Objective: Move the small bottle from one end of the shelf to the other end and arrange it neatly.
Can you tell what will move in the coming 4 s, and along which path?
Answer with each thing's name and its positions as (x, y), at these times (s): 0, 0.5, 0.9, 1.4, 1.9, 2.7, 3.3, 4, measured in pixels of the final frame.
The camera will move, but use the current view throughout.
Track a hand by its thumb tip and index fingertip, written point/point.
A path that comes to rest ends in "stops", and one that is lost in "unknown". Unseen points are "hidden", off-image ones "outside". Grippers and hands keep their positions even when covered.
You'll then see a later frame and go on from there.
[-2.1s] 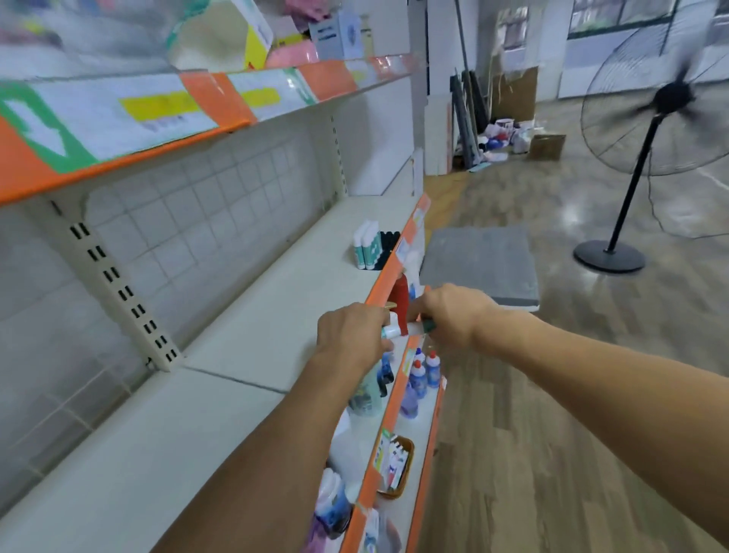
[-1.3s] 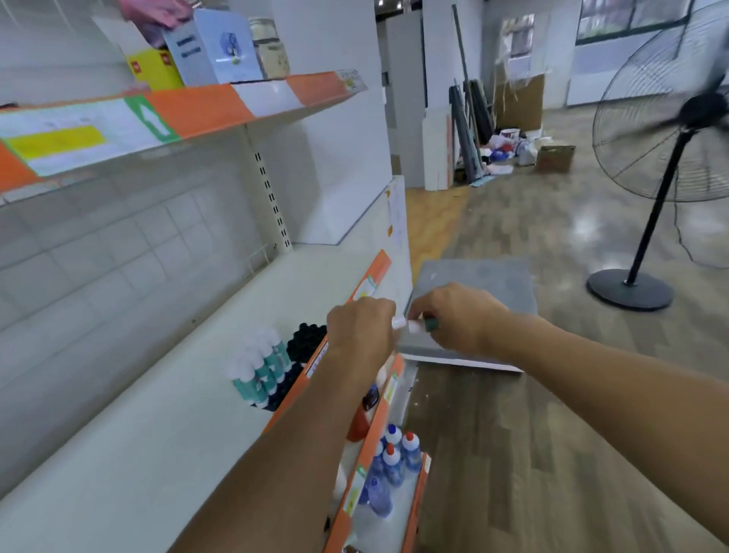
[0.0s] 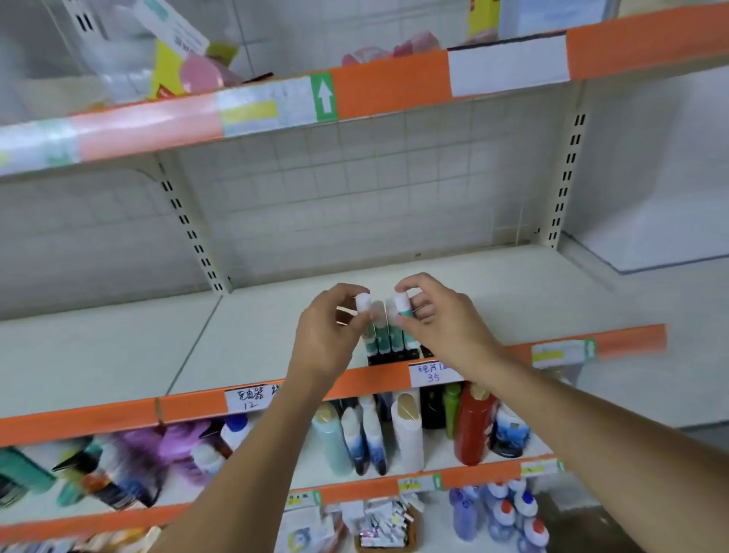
small teal bottle with white cap: (366, 314) (364, 337) (363, 334) (365, 335) (366, 338) hidden hidden hidden
small teal bottle with white cap: (406, 312) (391, 333) (383, 334) (382, 336) (381, 336) hidden hidden hidden
left hand: (373, 307)/(369, 294) (365, 333)/(358, 321) (367, 336)/(367, 325) (366, 340)/(369, 329) (367, 340)/(367, 328) (342, 353)/(308, 356) (154, 378)/(113, 380) outside
right hand: (398, 317)/(397, 292) (386, 339)/(389, 313) (377, 342)/(382, 319) (381, 349)/(378, 324) (382, 349)/(379, 323) (352, 345)/(369, 323) (181, 387)/(210, 358) outside/(10, 399)

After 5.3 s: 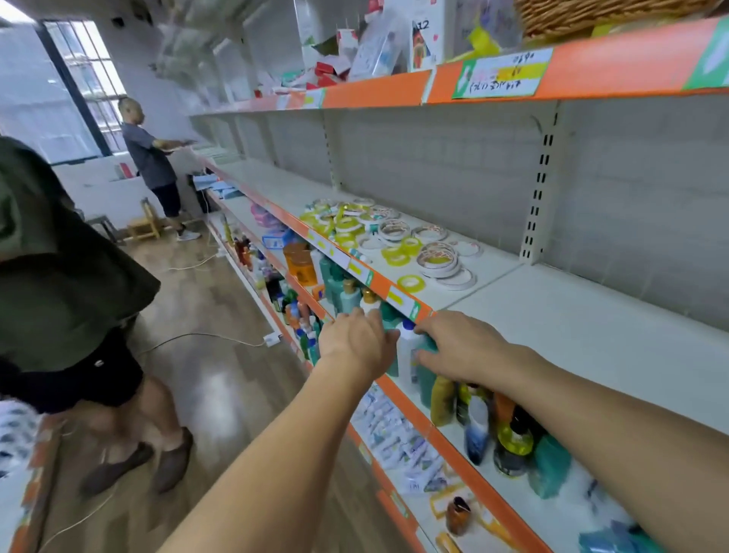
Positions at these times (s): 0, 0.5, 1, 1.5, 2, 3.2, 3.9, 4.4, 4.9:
small teal bottle with white cap: hidden hidden hidden hidden hidden (369, 227) (396, 252) (424, 286) (504, 344)
small teal bottle with white cap: hidden hidden hidden hidden (358, 246) (380, 249) (413, 273) (436, 309) (513, 392)
left hand: (396, 327)/(370, 324) (362, 278)/(348, 276) (347, 246)/(340, 246) (364, 242)/(374, 223) (374, 231)/(377, 218) (357, 226)/(371, 215) (392, 247)/(401, 242) (422, 281)/(430, 279) (501, 332)/(515, 336)
right hand: (416, 348)/(417, 329) (369, 286)/(376, 278) (351, 247)/(361, 251) (356, 251)/(354, 252) (359, 244)/(363, 245) (376, 250)/(383, 242) (410, 274)/(417, 266) (432, 309)/(442, 303) (503, 395)/(525, 384)

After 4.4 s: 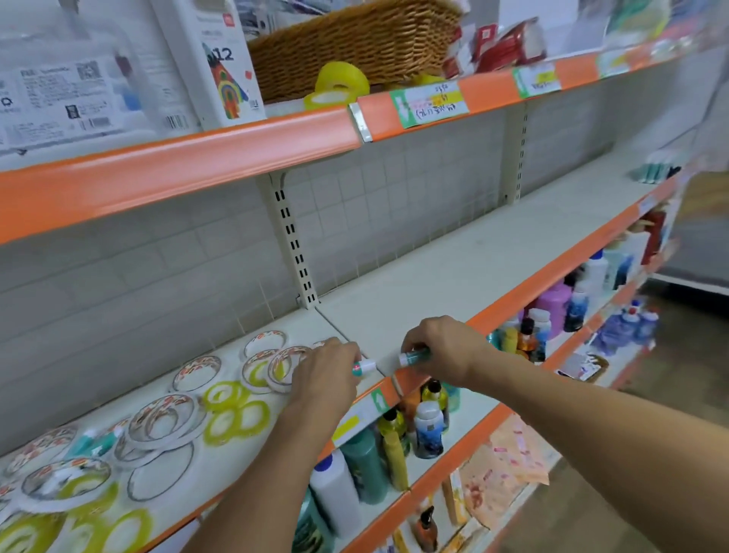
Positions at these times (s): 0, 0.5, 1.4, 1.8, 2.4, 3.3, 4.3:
small teal bottle with white cap: (363, 368) (474, 307) (652, 237) (713, 213) outside hidden (690, 132)
small teal bottle with white cap: (413, 357) (523, 308) (664, 252) outside outside outside (691, 146)
left hand: (355, 369)/(358, 358) (465, 304)/(467, 298) (615, 240)/(621, 235) (700, 213)/(707, 211) outside (715, 137)/(715, 127) (684, 133)/(687, 123)
right hand: (416, 359)/(405, 350) (528, 314)/(511, 303) (664, 257)/(650, 247) outside/(726, 228) outside (725, 143)/(713, 135) (688, 147)/(680, 148)

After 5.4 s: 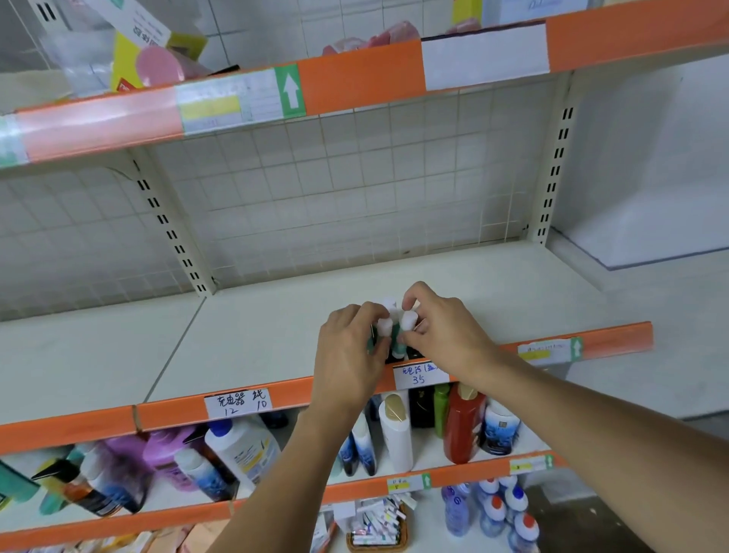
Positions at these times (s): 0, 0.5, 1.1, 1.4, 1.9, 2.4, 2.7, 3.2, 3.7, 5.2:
small teal bottle with white cap: (383, 332) (379, 338) (379, 341) (370, 340) hidden hidden hidden hidden hidden hidden
small teal bottle with white cap: (406, 328) (393, 339) (394, 342) (382, 343) hidden hidden hidden hidden hidden hidden
left hand: (385, 333)/(384, 322) (374, 338)/(377, 322) (372, 364)/(375, 325) (370, 353)/(364, 321) (276, 363)/(246, 362) (85, 464)/(55, 470) outside outside outside outside
right hand: (402, 335)/(407, 310) (396, 337)/(387, 323) (398, 349)/(384, 308) (394, 335)/(392, 296) (294, 391)/(295, 351) (140, 489)/(137, 442) outside outside outside outside

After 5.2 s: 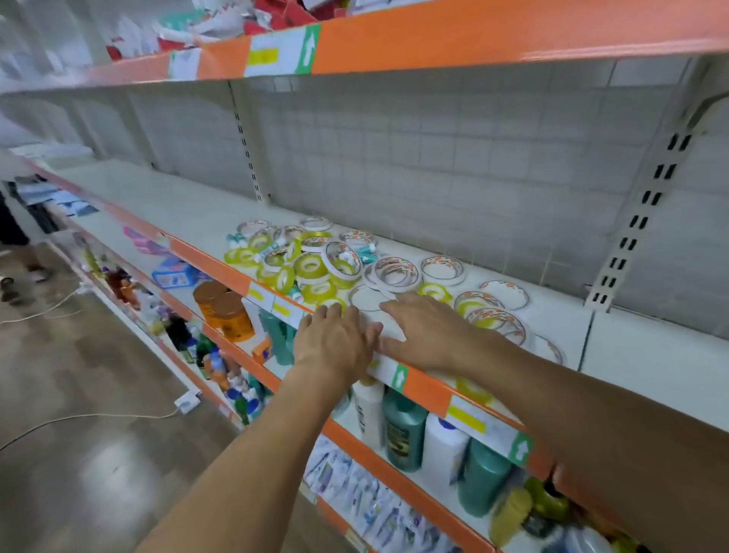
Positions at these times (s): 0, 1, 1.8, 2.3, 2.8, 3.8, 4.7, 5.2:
small teal bottle with white cap: (360, 238) (360, 238) (349, 249) (350, 253) (348, 244) (360, 245) (392, 241) (374, 249)
left hand: (376, 321)/(353, 311) (364, 245)/(365, 235) (359, 259)/(369, 248) (357, 254)/(363, 247) (348, 258)/(362, 242) (358, 262)/(368, 260) (370, 234)/(384, 233) (369, 252)/(377, 239)
right hand: (379, 339)/(385, 310) (363, 259)/(376, 254) (365, 262)/(376, 261) (360, 259)/(375, 259) (365, 254)/(371, 251) (391, 239)/(388, 244) (412, 232)/(406, 230) (389, 256)/(399, 250)

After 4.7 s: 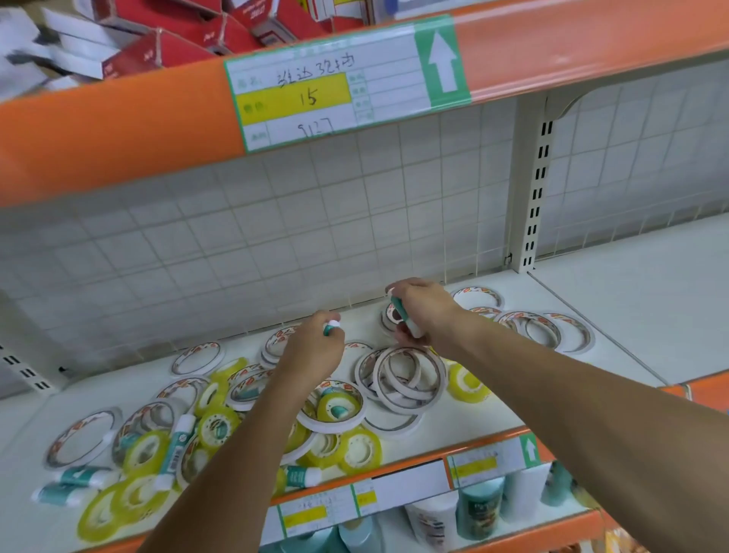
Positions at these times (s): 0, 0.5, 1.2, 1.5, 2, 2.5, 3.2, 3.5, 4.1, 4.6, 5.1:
small teal bottle with white cap: (331, 327) (345, 336) (427, 317) (541, 313) outside outside outside outside outside outside outside
small teal bottle with white cap: (404, 314) (395, 334) (485, 339) (608, 339) outside outside outside outside outside outside outside
left hand: (335, 323)/(342, 312) (353, 345)/(346, 324) (426, 326)/(428, 308) (536, 321)/(542, 306) outside outside outside outside outside outside outside
right hand: (394, 292)/(385, 294) (395, 333)/(393, 319) (495, 338)/(485, 329) (629, 343)/(597, 326) outside outside outside outside outside outside outside

